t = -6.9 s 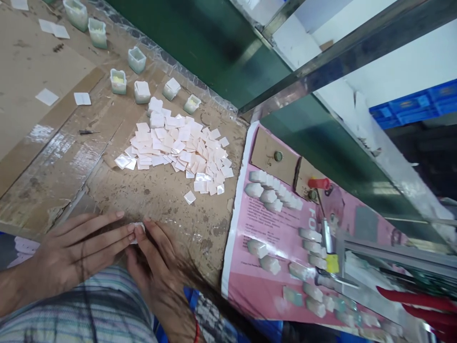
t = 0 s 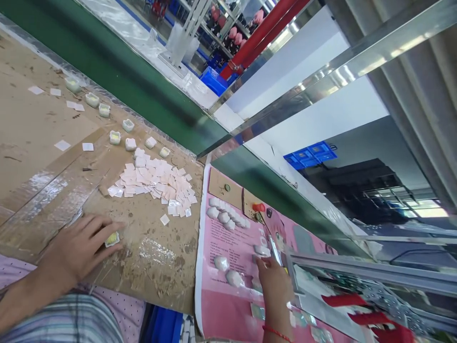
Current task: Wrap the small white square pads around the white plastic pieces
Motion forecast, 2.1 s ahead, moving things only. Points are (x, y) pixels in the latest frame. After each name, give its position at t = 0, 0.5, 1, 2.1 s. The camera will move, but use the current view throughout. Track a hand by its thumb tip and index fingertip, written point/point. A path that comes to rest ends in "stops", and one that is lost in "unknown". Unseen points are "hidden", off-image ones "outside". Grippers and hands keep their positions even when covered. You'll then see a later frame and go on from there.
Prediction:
small white plastic piece with yellow centre: (111, 238) (116, 238) (116, 242) (125, 244)
left hand: (119, 245)/(123, 227) (122, 242)/(122, 222) (117, 243)/(126, 233) (93, 291)/(117, 293)
right hand: (260, 255)/(261, 263) (261, 255)/(260, 262) (236, 239)/(230, 238) (101, 308)/(102, 318)

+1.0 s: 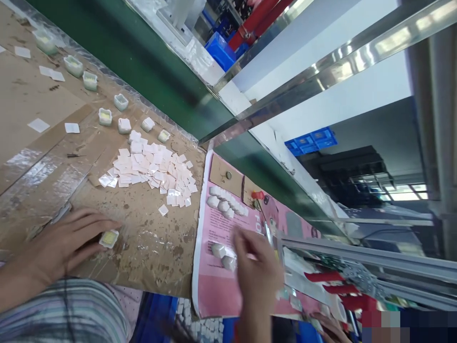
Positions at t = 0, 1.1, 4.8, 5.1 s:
small white plastic piece with yellow centre: (109, 238) (118, 241) (123, 248) (122, 245)
white square pad: hidden (110, 308) (123, 245) (122, 243)
left hand: (109, 240)/(120, 227) (84, 292)/(110, 296) (87, 286)/(115, 278) (99, 273)/(117, 269)
right hand: (236, 230)/(229, 227) (96, 305)/(98, 314) unknown

